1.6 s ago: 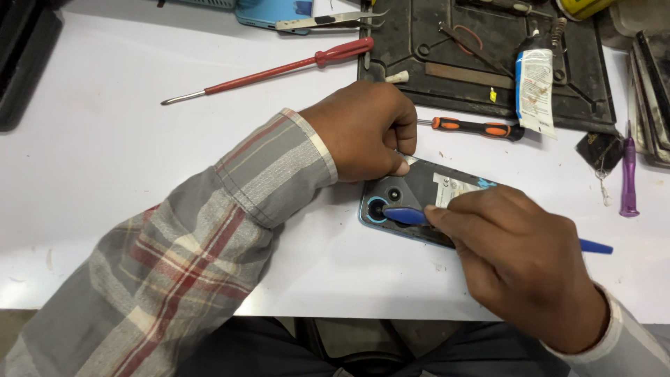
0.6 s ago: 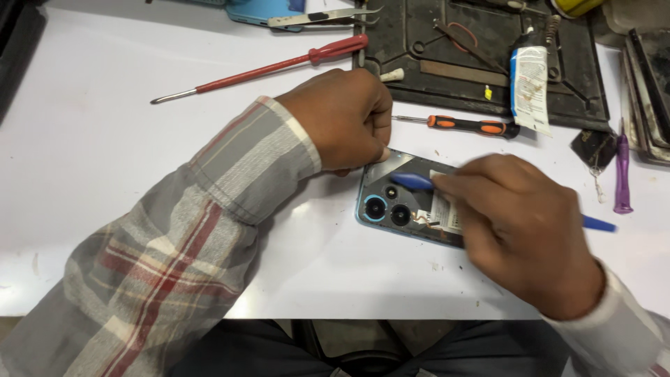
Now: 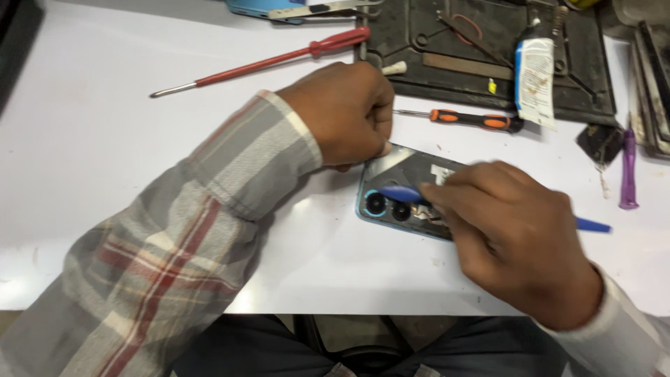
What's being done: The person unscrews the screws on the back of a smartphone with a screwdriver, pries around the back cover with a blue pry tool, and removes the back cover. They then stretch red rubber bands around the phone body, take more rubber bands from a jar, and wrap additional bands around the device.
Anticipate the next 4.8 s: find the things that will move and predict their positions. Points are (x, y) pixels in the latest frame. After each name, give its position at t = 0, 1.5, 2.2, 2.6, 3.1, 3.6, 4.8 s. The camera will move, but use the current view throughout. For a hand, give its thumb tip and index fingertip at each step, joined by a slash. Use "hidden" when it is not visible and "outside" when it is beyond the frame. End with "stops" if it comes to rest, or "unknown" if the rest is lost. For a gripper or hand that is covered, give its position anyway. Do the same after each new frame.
blue-edged smartphone: (424, 182) (416, 178) (428, 186) (443, 191) (453, 193) (455, 193) (457, 198)
blue toothbrush: (414, 196) (385, 203) (407, 148) (446, 155) (502, 161) (491, 163) (540, 271)
left hand: (377, 147)/(371, 146) (375, 144)/(368, 146) (370, 231)/(386, 142) (375, 229)/(390, 141) (365, 227)/(380, 138) (371, 228)/(381, 143) (375, 222)/(386, 137)
right hand: (452, 209)/(430, 192) (426, 211)/(400, 196) (443, 164)/(427, 151) (480, 165)/(466, 155) (536, 175)/(522, 162) (522, 181)/(506, 165) (571, 287)/(549, 263)

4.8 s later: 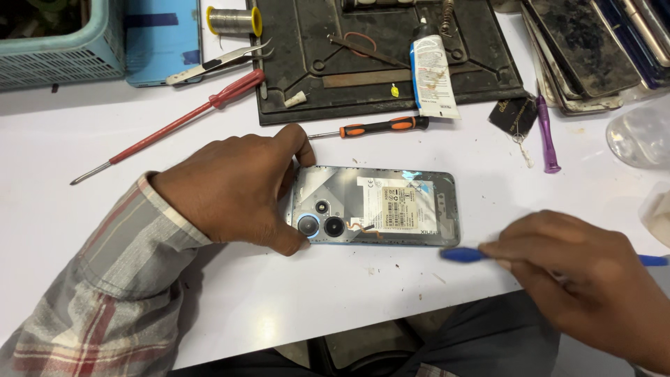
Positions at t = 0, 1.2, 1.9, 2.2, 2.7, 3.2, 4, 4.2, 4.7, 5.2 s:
blue-edged smartphone: (377, 206) (376, 205) (373, 206) (377, 201) (376, 188) (366, 148) (357, 108) (359, 119) (340, 96) (258, 60)
blue toothbrush: (474, 254) (521, 178) stops
left hand: (301, 248)/(302, 164) (335, 222)/(334, 165) (334, 232)/(330, 168) (322, 253)/(341, 162) (325, 230)/(323, 159) (339, 165)/(322, 147) (345, 132)/(343, 135) (352, 143)/(343, 150) (305, 82)/(326, 100) (228, 40)/(265, 56)
right hand: (510, 263)/(484, 244) (438, 234)/(407, 217) (405, 260)/(400, 206) (404, 244)/(402, 205) (410, 224)/(406, 188) (397, 164)/(408, 139) (401, 88)/(360, 103) (375, 97)/(349, 113) (390, 91)/(362, 117) (378, 29)/(379, 19)

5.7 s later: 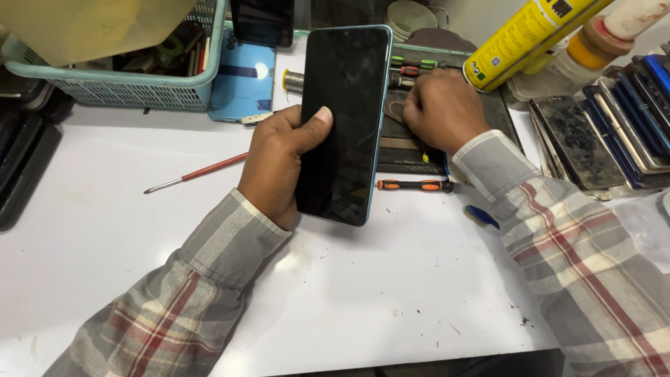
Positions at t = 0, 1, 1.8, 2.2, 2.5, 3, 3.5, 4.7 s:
blue-edged smartphone: (343, 126) (379, 160) (376, 164) (380, 178) (381, 180) (374, 150) (301, 111) (370, 162)
red rubber band: (397, 109) (422, 165) (449, 149) (441, 106) (382, 108) (364, 130) hidden hidden
left hand: (327, 109)/(342, 123) (364, 147)/(376, 150) (374, 163)/(373, 137) (384, 183)/(389, 151) (386, 185)/(388, 150) (371, 164)/(369, 136) (302, 96)/(255, 23) (367, 173)/(368, 95)
right hand: (411, 103)/(420, 104) (433, 160)/(403, 157) (449, 162)/(444, 133) (424, 126)/(443, 79) (369, 125)/(388, 99) (376, 161)/(421, 96) (394, 237)/(396, 237) (366, 142)/(394, 91)

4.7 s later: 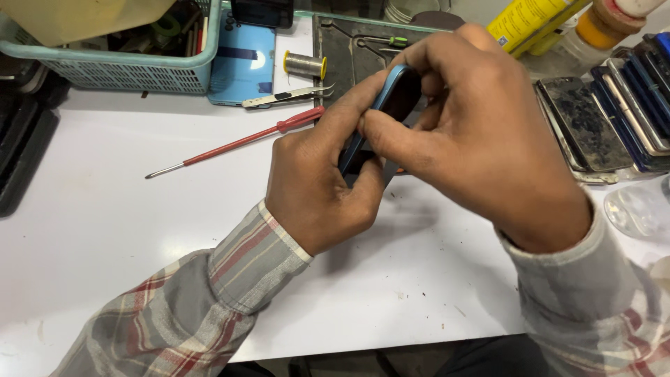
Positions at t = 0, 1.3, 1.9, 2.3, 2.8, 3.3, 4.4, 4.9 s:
blue-edged smartphone: (377, 141) (330, 128) (339, 140) (353, 141) (356, 134) (343, 125) (347, 129) (337, 123)
red rubber band: hidden (345, 148) (345, 143) (351, 143) (349, 142) (334, 146) (348, 151) (333, 160)
left hand: (373, 154)/(375, 71) (319, 110)/(293, 54) (326, 116)/(316, 79) (342, 111)/(350, 108) (327, 122)/(338, 118) (312, 113)/(329, 105) (345, 112)/(340, 104) (333, 110)/(329, 89)
right hand: (373, 121)/(402, 67) (353, 277)/(361, 265) (343, 283)/(345, 250) (341, 280)/(343, 247) (344, 278)/(350, 245) (348, 289)/(350, 253) (408, 244)/(391, 236) (381, 264)/(362, 244)

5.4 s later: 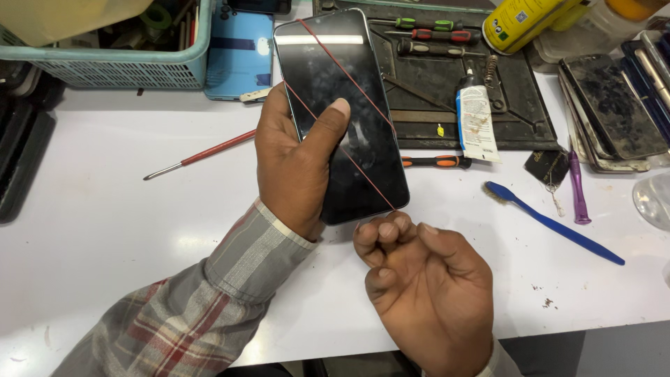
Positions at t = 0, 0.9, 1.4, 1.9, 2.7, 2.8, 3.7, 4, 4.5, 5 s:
blue-edged smartphone: (342, 115) (348, 103) (350, 107) (361, 121) (380, 129) (380, 128) (370, 122) (396, 137) (406, 138) (397, 147)
red rubber band: (343, 150) (346, 124) (350, 130) (358, 139) (376, 159) (376, 157) (370, 157) (396, 156) (415, 132) (412, 138)
left hand: (343, 104)/(329, 69) (364, 134)/(344, 78) (369, 141)/(347, 84) (373, 149)/(355, 79) (373, 128)/(376, 96) (370, 126)/(376, 97) (364, 119)/(370, 86) (388, 143)/(387, 103) (389, 146)/(387, 112) (383, 150)/(391, 118)
right hand: (430, 228)/(404, 232) (399, 245)/(392, 216) (379, 253)/(377, 215) (412, 198)/(396, 190) (404, 239)/(409, 241) (400, 237)/(405, 239) (385, 231)/(394, 228) (402, 205)/(404, 201) (457, 106)/(453, 123) (433, 126)/(446, 135)

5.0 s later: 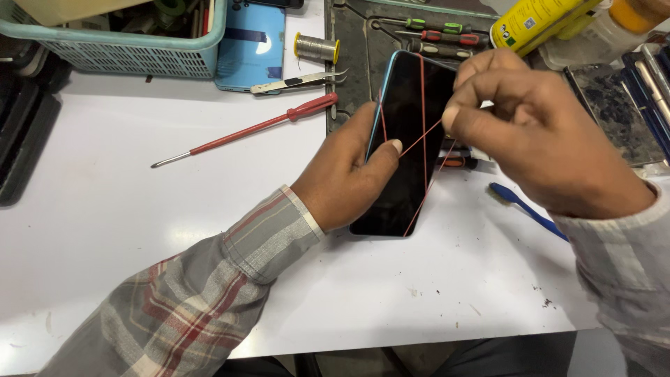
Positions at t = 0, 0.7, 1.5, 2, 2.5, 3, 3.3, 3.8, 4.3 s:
blue-edged smartphone: (408, 145) (428, 176) (413, 163) (415, 177) (430, 166) (425, 159) (423, 160) (411, 159) (387, 140)
red rubber band: (424, 136) (423, 188) (431, 160) (445, 118) (435, 105) (425, 92) (419, 85) (404, 93) (387, 102)
left hand: (395, 147)/(403, 116) (415, 176)/(425, 156) (409, 160)/(417, 134) (420, 173)/(427, 149) (422, 179)/(417, 149) (410, 173)/(388, 59) (410, 170)/(409, 57) (403, 164)/(397, 82) (387, 129)/(369, 61)
right hand: (446, 124)/(459, 134) (549, 32)/(547, 17) (466, 155)/(448, 145) (452, 131)/(439, 94) (430, 93)/(468, 104) (406, 73)/(451, 92) (433, 65)/(451, 96) (408, 83)/(421, 74) (397, 137)/(414, 120)

